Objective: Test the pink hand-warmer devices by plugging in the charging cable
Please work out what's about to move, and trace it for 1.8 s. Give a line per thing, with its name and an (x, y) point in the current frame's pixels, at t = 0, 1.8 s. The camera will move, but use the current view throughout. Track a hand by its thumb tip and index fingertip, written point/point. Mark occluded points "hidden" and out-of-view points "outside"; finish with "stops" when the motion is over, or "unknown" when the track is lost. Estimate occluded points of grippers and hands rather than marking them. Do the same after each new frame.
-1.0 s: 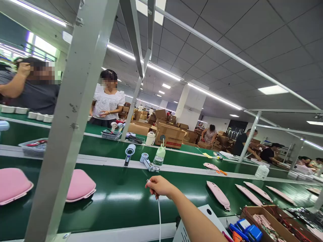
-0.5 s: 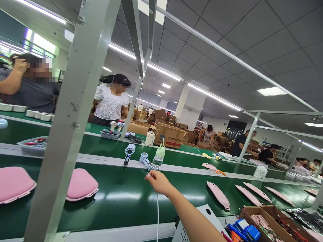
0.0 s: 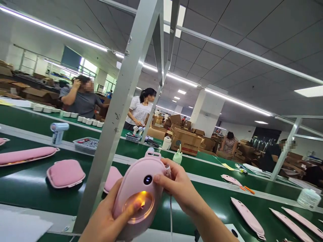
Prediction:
white charging cable: (171, 212) (187, 221)
pink hand warmer: (139, 198) (172, 198)
left hand: (140, 190)/(133, 177) (133, 224)/(140, 208)
right hand: (152, 179)/(152, 167) (178, 174)/(178, 175)

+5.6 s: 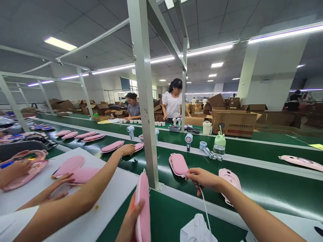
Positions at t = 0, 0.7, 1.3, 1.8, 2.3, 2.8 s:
white charging cable: (205, 208) (206, 188) (190, 172) (174, 157) (197, 183) (203, 183)
pink hand warmer: hidden (172, 162) (165, 153) (165, 151) (169, 153) (168, 165)
right hand: (185, 176)/(187, 181) (182, 172)/(180, 163) (182, 142)/(180, 141) (168, 158)/(172, 170) (176, 163)/(175, 169) (179, 171)/(175, 174)

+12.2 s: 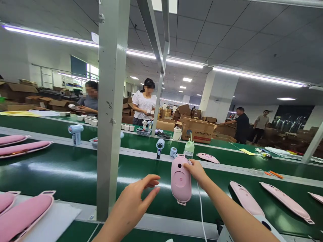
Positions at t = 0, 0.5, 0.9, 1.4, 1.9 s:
white charging cable: (201, 208) (202, 209) (199, 210) (175, 204) (167, 200)
pink hand warmer: (181, 179) (179, 190) (179, 196) stops
left hand: (158, 185)/(160, 181) (158, 189)/(161, 183) (160, 190)/(162, 184) (159, 199)/(168, 186) (158, 194)/(161, 194)
right hand: (182, 163)/(183, 165) (184, 167)/(184, 169) (179, 166)/(180, 167) (165, 196)/(167, 196) (162, 200)/(162, 200)

